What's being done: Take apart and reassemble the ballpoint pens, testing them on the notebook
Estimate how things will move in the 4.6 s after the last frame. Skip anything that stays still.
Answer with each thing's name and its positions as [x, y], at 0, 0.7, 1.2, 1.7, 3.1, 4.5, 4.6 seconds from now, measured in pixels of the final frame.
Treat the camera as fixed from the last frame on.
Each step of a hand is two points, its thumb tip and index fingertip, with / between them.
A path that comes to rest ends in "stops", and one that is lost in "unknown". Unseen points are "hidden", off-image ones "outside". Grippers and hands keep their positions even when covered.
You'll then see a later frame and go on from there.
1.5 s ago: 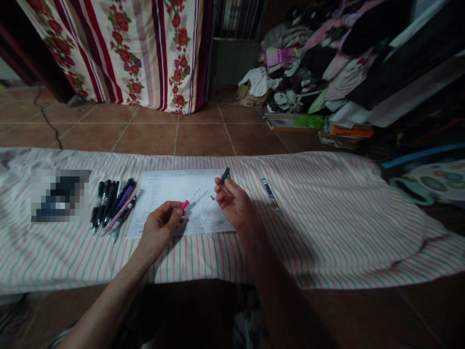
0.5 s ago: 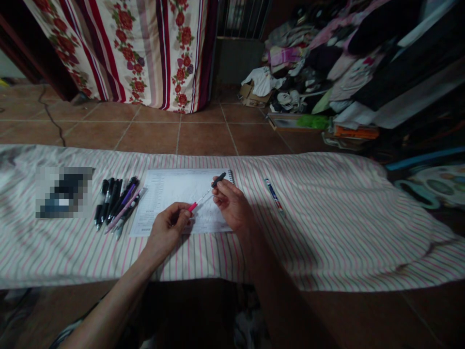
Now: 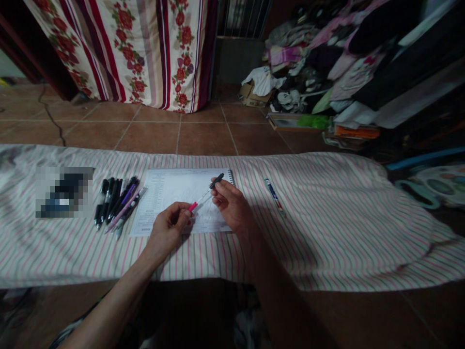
black pen grip section: [217, 180] [211, 184] [208, 186] [205, 190] [201, 195] [204, 194] [205, 194]
right hand: [216, 184]/[213, 181] [210, 188]/[207, 185] [207, 190]/[204, 187] [203, 194]/[201, 191] [196, 200]/[198, 200] [206, 194]/[201, 191] [205, 195]/[202, 194]

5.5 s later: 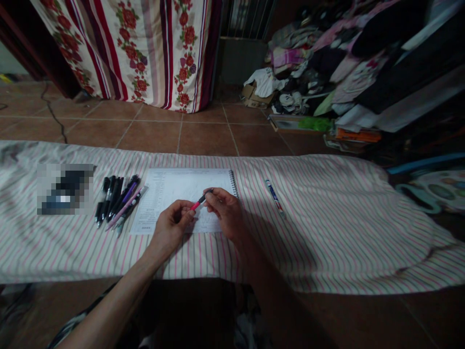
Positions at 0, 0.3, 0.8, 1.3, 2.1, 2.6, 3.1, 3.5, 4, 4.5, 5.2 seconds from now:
pink ballpoint pen barrel: [195, 207] [199, 211] [203, 274] hidden hidden hidden hidden hidden hidden hidden hidden
black pen grip section: [204, 198] [211, 201] [227, 261] hidden hidden hidden hidden hidden hidden hidden hidden
left hand: [198, 211]/[196, 210] [201, 217]/[200, 214] [206, 289]/[205, 275] unknown
right hand: [206, 194]/[205, 194] [208, 200]/[213, 202] [211, 264]/[218, 253] unknown

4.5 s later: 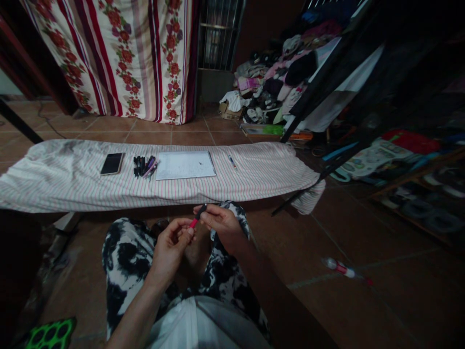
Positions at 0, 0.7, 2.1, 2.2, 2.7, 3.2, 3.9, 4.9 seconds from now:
pink ballpoint pen barrel: [193, 224] [195, 224] [193, 222] [193, 222] [185, 208] [187, 173] [187, 170] [189, 167]
black pen grip section: [201, 212] [202, 213] [199, 212] [199, 212] [189, 200] [189, 166] [190, 164] [193, 162]
left hand: [198, 227]/[195, 225] [200, 227]/[197, 224] [196, 224]/[195, 224] [196, 223]/[195, 224] [188, 208]/[188, 211] [190, 173]/[187, 176] [190, 169]/[189, 173] [191, 168]/[190, 170]
right hand: [200, 214]/[194, 211] [203, 212]/[198, 210] [200, 208]/[194, 210] [200, 207]/[193, 210] [203, 188]/[203, 188] [205, 165]/[204, 164] [202, 163]/[202, 164] [201, 152]/[200, 155]

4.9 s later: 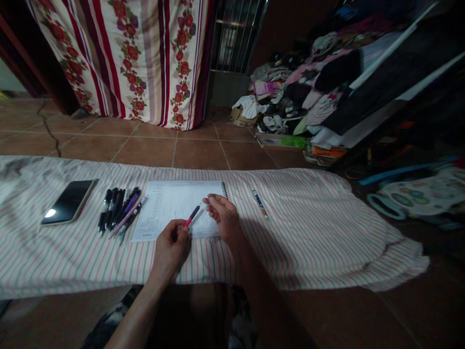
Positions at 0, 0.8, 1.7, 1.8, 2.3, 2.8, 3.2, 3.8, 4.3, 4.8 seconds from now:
small pen tip cone: [206, 200] [202, 207] stops
right hand: [209, 197]/[208, 197] [206, 201]/[204, 201] [203, 204]/[201, 205] [203, 204]/[201, 204] [202, 204]/[200, 204] [202, 205]/[201, 206] [198, 205]/[202, 210] [204, 205]/[200, 203] [201, 204]/[201, 207] [199, 206]/[199, 207]

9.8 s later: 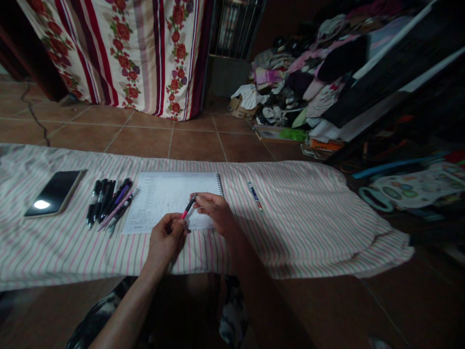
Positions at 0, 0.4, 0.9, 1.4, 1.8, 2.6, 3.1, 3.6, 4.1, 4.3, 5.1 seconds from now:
pink ballpoint pen barrel: [184, 215] [184, 216] [186, 217] [184, 216] [184, 216] [185, 216] [184, 217] [190, 212] [197, 202] [193, 200] [197, 204]
black pen grip section: [190, 206] [191, 207] [192, 207] [190, 208] [190, 207] [191, 207] [191, 207] [196, 201] [202, 191] [196, 186] [198, 183]
small pen tip cone: [194, 199] [195, 201] [196, 201] [194, 202] [195, 199] [195, 201] [196, 200] [197, 191] [198, 183] [198, 179] [198, 175]
left hand: [186, 218]/[183, 218] [187, 220]/[184, 220] [189, 220]/[187, 219] [188, 219]/[185, 219] [188, 218]/[185, 218] [187, 219]/[185, 220] [186, 220]/[184, 220] [190, 218]/[187, 214] [192, 222]/[194, 211] [191, 222]/[193, 210] [200, 229]/[199, 212]
right hand: [195, 196]/[191, 197] [195, 197]/[191, 196] [196, 198]/[190, 198] [195, 197]/[190, 198] [195, 198]/[190, 197] [196, 198]/[190, 199] [196, 197]/[190, 198] [198, 195]/[197, 193] [204, 191]/[200, 187] [198, 199]/[190, 190] [201, 199]/[189, 190]

